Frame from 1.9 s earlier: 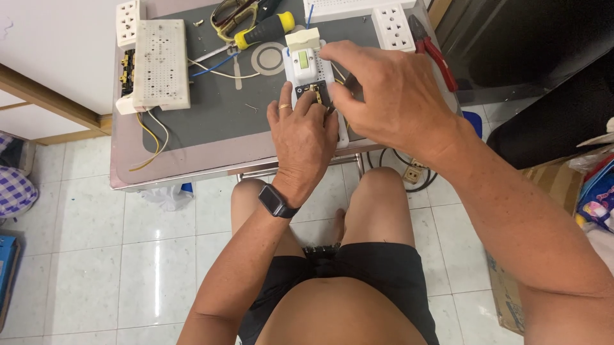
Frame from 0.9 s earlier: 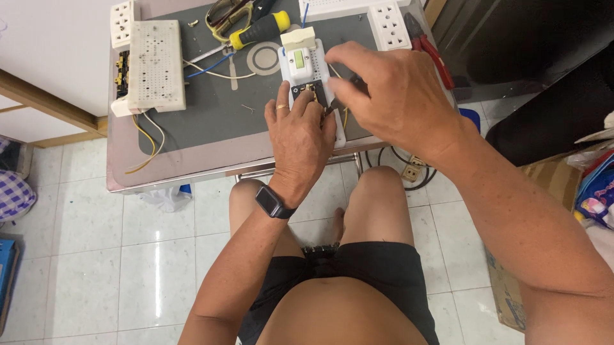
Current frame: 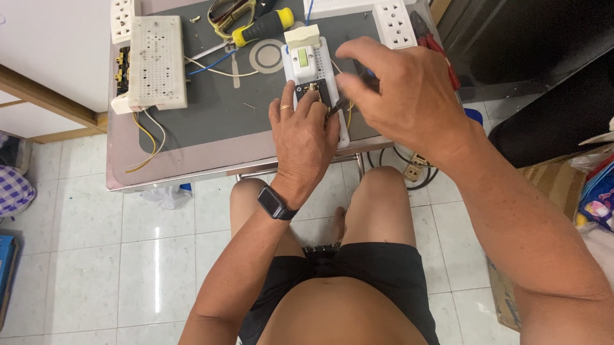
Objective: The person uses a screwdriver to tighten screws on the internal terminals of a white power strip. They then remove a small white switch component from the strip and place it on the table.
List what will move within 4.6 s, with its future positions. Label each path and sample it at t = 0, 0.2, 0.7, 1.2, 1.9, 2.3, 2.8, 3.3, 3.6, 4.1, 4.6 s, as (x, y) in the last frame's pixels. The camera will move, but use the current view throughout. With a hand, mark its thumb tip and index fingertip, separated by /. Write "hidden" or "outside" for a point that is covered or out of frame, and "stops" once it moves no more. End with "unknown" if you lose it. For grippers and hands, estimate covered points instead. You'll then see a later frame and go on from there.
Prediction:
gray screwdriver with blue cap: (359, 84) (358, 87) (391, 81) (394, 96) (389, 102) (393, 101) (360, 100) (348, 106) (340, 102) (343, 117) (332, 103)
left hand: (330, 112)/(321, 119) (330, 110)/(320, 120) (334, 107)/(325, 117) (317, 80)/(312, 88) outside (269, 66)/(275, 62) (323, 156)/(295, 96) (312, 150)/(299, 120) (311, 151)/(301, 126) (311, 151)/(300, 117) (331, 159)/(312, 101)
right hand: (352, 71)/(344, 59) (366, 76)/(342, 52) (407, 55)/(403, 42) (414, 78)/(411, 66) (411, 86)/(408, 72) (412, 84)/(413, 69) (374, 68)/(371, 58) (348, 72)/(344, 63) (338, 68)/(332, 58) (340, 79)/(336, 76) (310, 81)/(294, 73)

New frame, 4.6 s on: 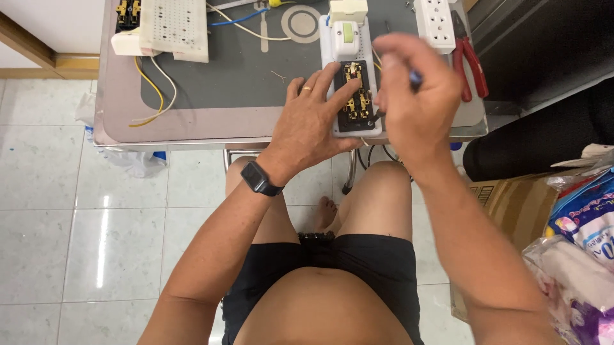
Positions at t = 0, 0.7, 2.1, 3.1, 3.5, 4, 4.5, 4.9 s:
gray screwdriver with blue cap: (408, 86) (401, 90) hidden (412, 100) (412, 95) (401, 108) (405, 105) hidden
left hand: (359, 147)/(358, 82) (358, 145)/(357, 84) (362, 139)/(360, 82) (379, 126)/(376, 114) (377, 129)/(374, 114) (389, 135)/(382, 109) (395, 124)/(390, 97) (387, 121)/(380, 127)
right hand: (389, 58)/(373, 45) (412, 56)/(388, 68) (377, 78)/(383, 68) (411, 84)/(386, 60) (392, 78)/(395, 72) (388, 86)/(380, 63) (380, 79)/(401, 69) (406, 85)/(379, 78)

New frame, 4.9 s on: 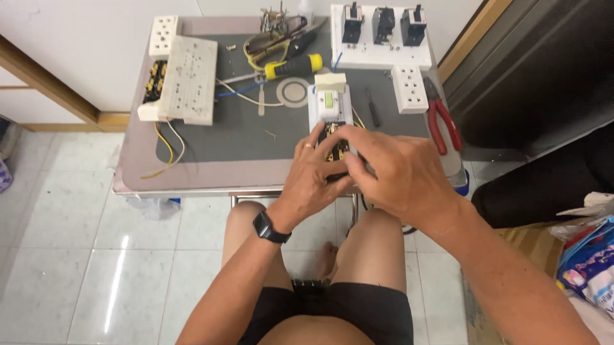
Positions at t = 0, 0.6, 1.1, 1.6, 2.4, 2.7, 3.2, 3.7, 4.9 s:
gray screwdriver with blue cap: hidden hidden hidden (360, 160) (381, 161) (386, 168) (382, 164) (371, 161) (380, 155)
left hand: (357, 174)/(355, 178) (360, 183)/(361, 167) (360, 183)/(361, 169) (357, 180)/(356, 171) (357, 176)/(356, 166) (355, 176)/(354, 167) (358, 178)/(356, 167) (353, 175)/(351, 175) (362, 170)/(345, 167)
right hand: (361, 147)/(337, 142) (358, 147)/(335, 131) (348, 142)/(344, 138) (351, 159)/(331, 137) (373, 147)/(365, 134) (382, 157)/(373, 142) (368, 152)/(360, 134) (379, 154)/(361, 123) (363, 148)/(363, 120)

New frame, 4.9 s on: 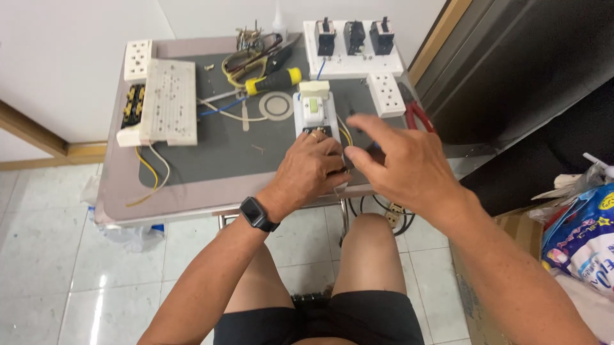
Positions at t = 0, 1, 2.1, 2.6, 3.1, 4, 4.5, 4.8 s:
gray screwdriver with blue cap: (369, 156) (367, 154) (429, 146) (425, 237) (433, 166) (307, 107) (303, 112) (301, 114)
left hand: (351, 174)/(334, 173) (344, 169)/(332, 168) (350, 158)/(332, 163) (357, 81)/(352, 84) (290, 148)/(289, 140) (296, 159)/(292, 149) (317, 193)/(292, 130) (318, 193)/(296, 133)
right hand: (352, 151)/(349, 124) (372, 145)/(362, 127) (444, 139)/(458, 115) (445, 234)/(447, 222) (459, 152)/(461, 140) (303, 86)/(298, 78) unknown

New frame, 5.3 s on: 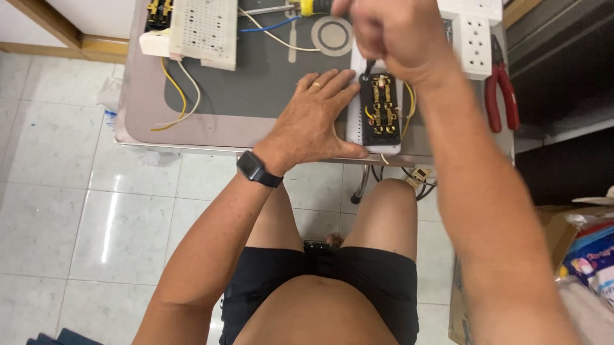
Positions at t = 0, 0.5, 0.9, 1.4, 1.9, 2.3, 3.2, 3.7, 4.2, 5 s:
gray screwdriver with blue cap: (370, 63) (373, 57) (378, 52) (383, 53) (380, 51) (383, 57) (373, 54) (373, 52) (375, 52) (379, 53)
left hand: (366, 157)/(357, 84) (371, 157)/(357, 87) (391, 149)/(367, 65) (374, 154)/(366, 63) (377, 153)/(365, 64) (379, 154)/(364, 65) (377, 154)/(360, 67) (375, 156)/(364, 69) stops
right hand: (363, 15)/(353, 21) outside/(374, 18) outside outside outside/(376, 6) outside outside/(361, 6) outside outside outside/(378, 24)

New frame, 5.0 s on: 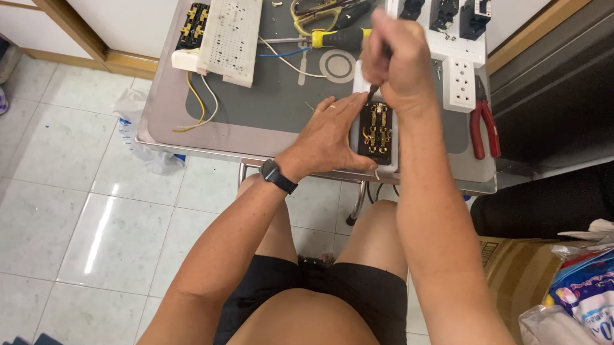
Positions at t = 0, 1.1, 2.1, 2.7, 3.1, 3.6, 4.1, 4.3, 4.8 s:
gray screwdriver with blue cap: (378, 79) hidden hidden hidden (391, 70) (385, 71) (371, 76) (391, 71) (388, 69)
white power strip with switch and exposed terminals: (378, 111) (363, 110) (368, 109) (370, 110) (378, 111) (380, 113) (372, 114) (366, 110) (380, 110)
right hand: (377, 12)/(378, 56) (398, 11)/(375, 35) (420, 28)/(381, 58) (434, 23)/(384, 41) (402, 16)/(376, 57) (378, 40)/(372, 81) (373, 44)/(368, 91) (418, 34)/(377, 80) (400, 21)/(384, 53)

